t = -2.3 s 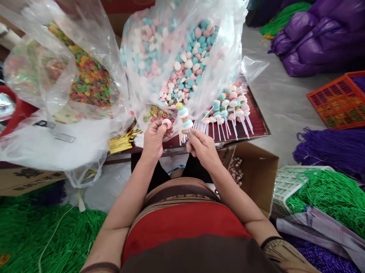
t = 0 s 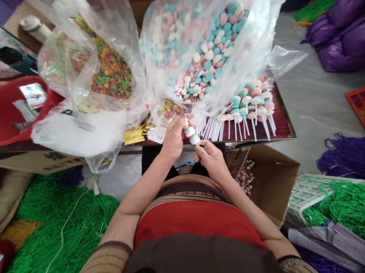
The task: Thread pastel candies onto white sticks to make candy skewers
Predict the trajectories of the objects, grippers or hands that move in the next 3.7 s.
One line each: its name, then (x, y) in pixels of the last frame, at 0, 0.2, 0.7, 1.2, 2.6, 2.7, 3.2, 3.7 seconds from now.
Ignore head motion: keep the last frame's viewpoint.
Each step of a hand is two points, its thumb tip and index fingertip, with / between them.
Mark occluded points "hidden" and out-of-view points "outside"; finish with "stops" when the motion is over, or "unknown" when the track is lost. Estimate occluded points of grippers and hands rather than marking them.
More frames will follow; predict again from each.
pastel candy skewer: (192, 134) (193, 134) (217, 127) (271, 106) (269, 109) stops
pink round candy: (186, 122) (189, 122) (208, 113) hidden hidden hidden hidden hidden
bare white stick: hidden hidden hidden hidden (208, 133) (205, 141) (204, 151) (206, 148)
left hand: (182, 110)/(190, 118) (191, 111)/(192, 120) (196, 115)/(198, 110) (186, 116)/(185, 113) (188, 125)/(192, 123) (190, 123)/(193, 123) (203, 125)/(201, 122) (209, 128)/(208, 124)
right hand: (195, 144)/(194, 148) (195, 142)/(195, 152) (226, 140)/(220, 146) (279, 112)/(271, 116) (204, 137)/(202, 126) (205, 147)/(202, 135) (207, 163)/(203, 155) (205, 151)/(201, 147)

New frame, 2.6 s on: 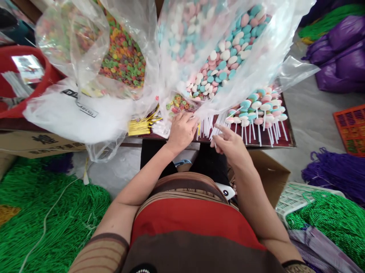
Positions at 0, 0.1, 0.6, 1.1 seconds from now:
bare white stick: (215, 133) (212, 140) (210, 149) (214, 146)
left hand: (196, 122)/(199, 121) (199, 121)/(201, 121) (215, 124)/(211, 121) (223, 126)/(219, 123)
right hand: (212, 136)/(209, 125) (212, 145)/(209, 134) (213, 162)/(208, 154) (213, 149)/(208, 146)

